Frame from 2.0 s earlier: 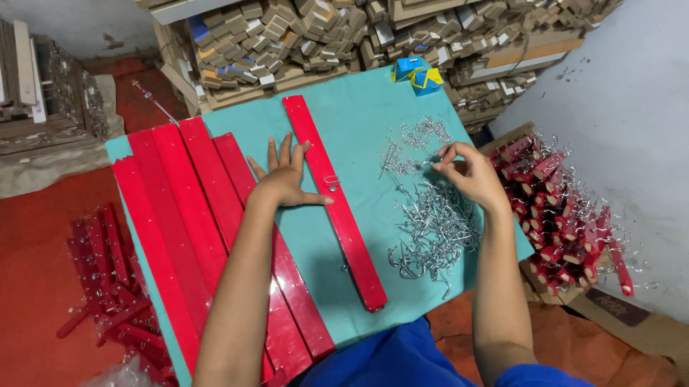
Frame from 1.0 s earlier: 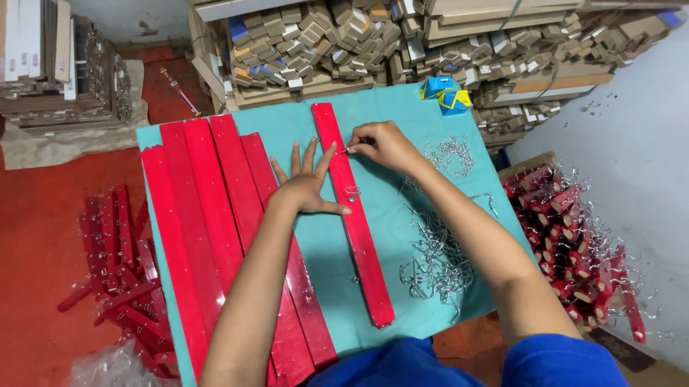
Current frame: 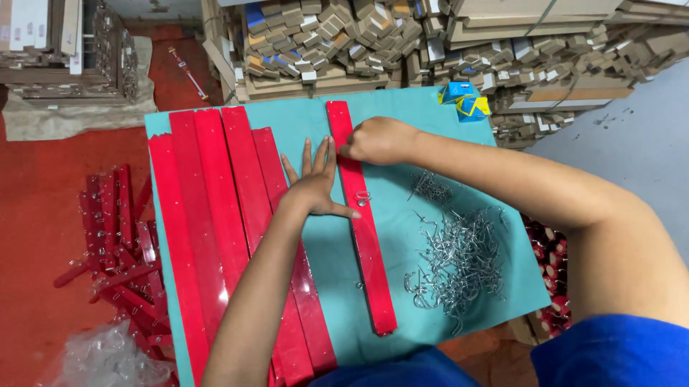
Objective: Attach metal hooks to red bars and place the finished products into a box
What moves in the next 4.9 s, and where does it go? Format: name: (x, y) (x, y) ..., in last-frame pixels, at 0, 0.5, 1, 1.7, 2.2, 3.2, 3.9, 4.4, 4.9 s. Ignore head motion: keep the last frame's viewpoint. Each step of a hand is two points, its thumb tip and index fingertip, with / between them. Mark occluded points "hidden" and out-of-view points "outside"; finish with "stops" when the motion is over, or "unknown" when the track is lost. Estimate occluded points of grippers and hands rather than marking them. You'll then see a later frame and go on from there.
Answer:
red bar: (362, 217) (361, 217) (362, 215) (370, 224) (371, 227) stops
metal hook: (343, 152) (346, 148) (354, 142) (375, 158) (375, 162) (367, 167) stops
metal hook: hidden hidden hidden hidden hidden hidden hidden (423, 199) (389, 132)
left hand: (360, 221)/(332, 142) (361, 220)/(332, 143) (362, 220)/(332, 141) (372, 188)/(354, 130) (370, 193)/(354, 132) (368, 198)/(353, 135) stops
right hand: (358, 152)/(363, 153) (357, 151)/(361, 152) (352, 150)/(357, 150) (377, 155)/(386, 166) (375, 164)/(381, 169) (368, 173)/(370, 175) (432, 203)/(432, 204) (423, 210)/(425, 203) (382, 138)/(380, 140)

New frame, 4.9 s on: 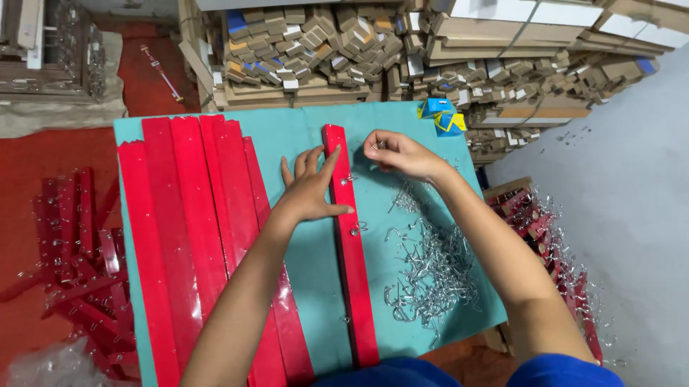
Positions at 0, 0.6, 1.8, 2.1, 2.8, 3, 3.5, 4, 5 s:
metal hook: (374, 147) (350, 131) (345, 132) stops
metal hook: hidden hidden hidden hidden (384, 262) (376, 279) (377, 281) (375, 283) (362, 282)
left hand: (349, 214)/(338, 147) (348, 214)/(338, 145) (351, 215)/(335, 144) (345, 209)/(332, 144) (343, 195)/(331, 140) (346, 204)/(335, 147) stops
right hand: (366, 152)/(363, 155) (349, 137)/(351, 137) (340, 146)/(342, 119) (392, 192)/(391, 183) (386, 263)/(382, 264) (378, 277)/(373, 280) (380, 273)/(377, 278) (379, 280)/(380, 283) (363, 278)/(360, 281)

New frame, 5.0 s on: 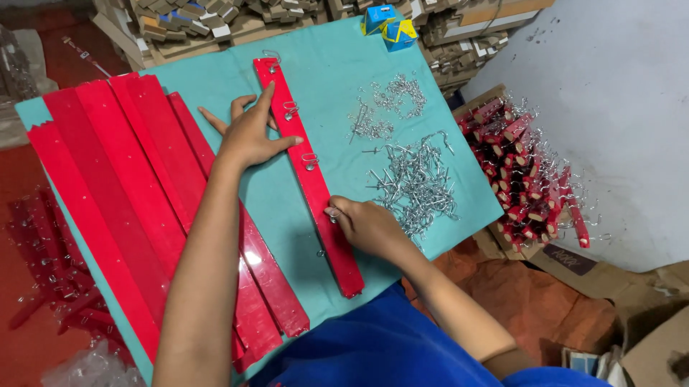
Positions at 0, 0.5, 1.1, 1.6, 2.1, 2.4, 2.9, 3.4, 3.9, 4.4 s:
red bar: (308, 175) (308, 176) (310, 178) (309, 176) (310, 175) (311, 177) (311, 177) (289, 153) (288, 149) (287, 146)
metal hook: (291, 110) (291, 110) (291, 110) (291, 110) (291, 110) (291, 110) (291, 110) (274, 88) (273, 85) (270, 84)
metal hook: (271, 60) (271, 60) (271, 60) (271, 60) (271, 60) (271, 60) (271, 60) (253, 43) stops
metal hook: (333, 216) (332, 215) (336, 225) (339, 218) (340, 219) (337, 224) (338, 226) (323, 195) stops
metal hook: hidden hidden hidden hidden hidden hidden hidden (381, 152) (374, 136) (344, 239)
left hand: (299, 145)/(273, 83) (294, 142)/(272, 90) (300, 146)/(274, 87) (301, 145)/(273, 88) (302, 147)/(274, 85) (300, 146)/(273, 88) (301, 146)/(276, 88) (273, 112)/(251, 78) (285, 124)/(253, 76) (284, 123)/(256, 77)
right hand: (332, 211)/(331, 216) (326, 211)/(326, 219) (343, 223)/(344, 225) (333, 222)/(341, 224) (337, 225)/(341, 226) (348, 220)/(348, 225) (334, 229)/(344, 235) (381, 165)/(379, 149) (377, 140)/(377, 134) (350, 236)/(349, 234)

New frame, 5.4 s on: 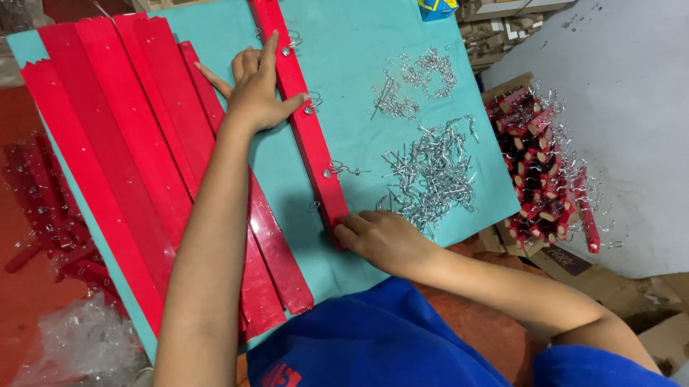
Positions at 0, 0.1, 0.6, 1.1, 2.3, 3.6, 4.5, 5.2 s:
red bar: (301, 116) (302, 116) (304, 116) (315, 89) outside (619, 162) (610, 167) (625, 171)
metal hook: (292, 44) (292, 44) (292, 44) (292, 4) (656, 53) hidden hidden hidden
metal hook: (334, 169) (334, 169) (334, 169) (325, 155) (645, 171) hidden hidden hidden
metal hook: (341, 228) (344, 220) (358, 225) (342, 222) (628, 237) hidden hidden hidden
left hand: (311, 99)/(275, 35) (311, 98)/(275, 34) (310, 95)/(277, 31) (296, 53)/outside (678, 120)/outside (577, 193)/(596, 172) (578, 201)/(585, 189) (579, 210)/(591, 199)
right hand: (349, 236)/(346, 234) (366, 232)/(350, 226) (344, 243)/(353, 217) (324, 250)/(334, 206) (608, 207)/(591, 185) (577, 182)/(572, 182) (566, 178)/(565, 178) (586, 189)/(585, 181)

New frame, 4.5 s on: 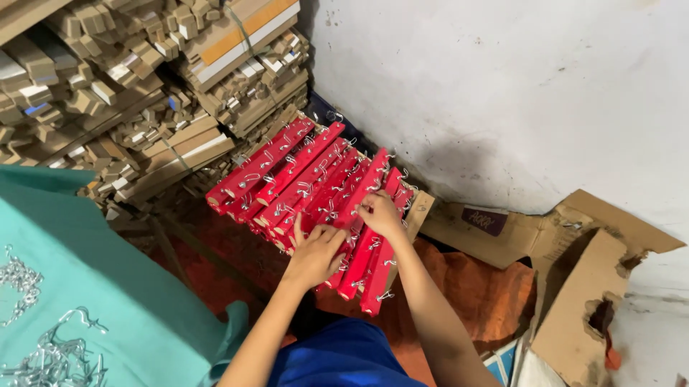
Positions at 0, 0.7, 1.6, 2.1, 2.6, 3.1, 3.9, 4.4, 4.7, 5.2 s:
red bar: (361, 198) (351, 213) (346, 218) (345, 215) (345, 216) (316, 246) hidden hidden hidden hidden
left hand: (344, 257)/(346, 237) (340, 274)/(346, 255) (340, 271)/(346, 264) (337, 272)/(348, 256) (332, 283)/(336, 249) (212, 321)/(201, 290) outside outside outside outside
right hand: (356, 210)/(359, 208) (349, 235)/(348, 224) (350, 240)/(346, 231) (353, 230)/(348, 219) (362, 222)/(356, 215) (227, 285)/(215, 275) outside outside outside outside

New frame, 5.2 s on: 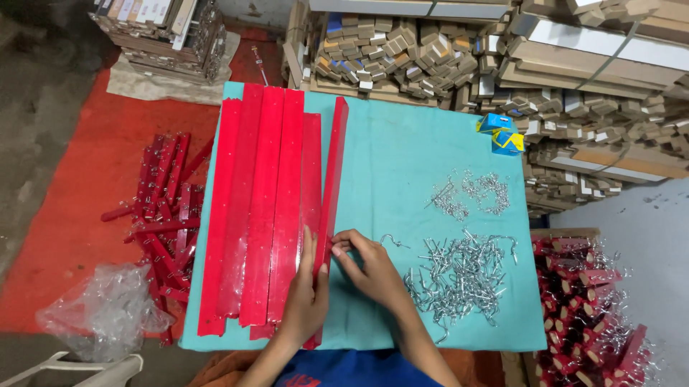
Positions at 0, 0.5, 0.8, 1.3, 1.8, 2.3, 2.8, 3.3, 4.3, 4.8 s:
red bar: (328, 215) (360, 215) (362, 216) (373, 222) (379, 224) (381, 225) (375, 227) stops
small metal screw eye: hidden hidden hidden hidden (457, 210) (460, 204) (429, 182) (406, 151) (381, 146) (383, 142)
left hand: (324, 266)/(305, 228) (359, 270)/(355, 232) (364, 270)/(359, 235) (383, 277)/(375, 241) (394, 280)/(383, 242) (390, 278)/(386, 245) (384, 212)/(381, 184) (391, 184)/(379, 152) stops
right hand: (334, 250)/(331, 244) (366, 252)/(363, 236) (386, 261)/(379, 249) (453, 228)/(448, 220) (457, 215)/(456, 213) (462, 206)/(459, 198) (433, 181)/(428, 176) (408, 154)/(402, 142) (385, 143)/(389, 143) (384, 143)/(389, 141)

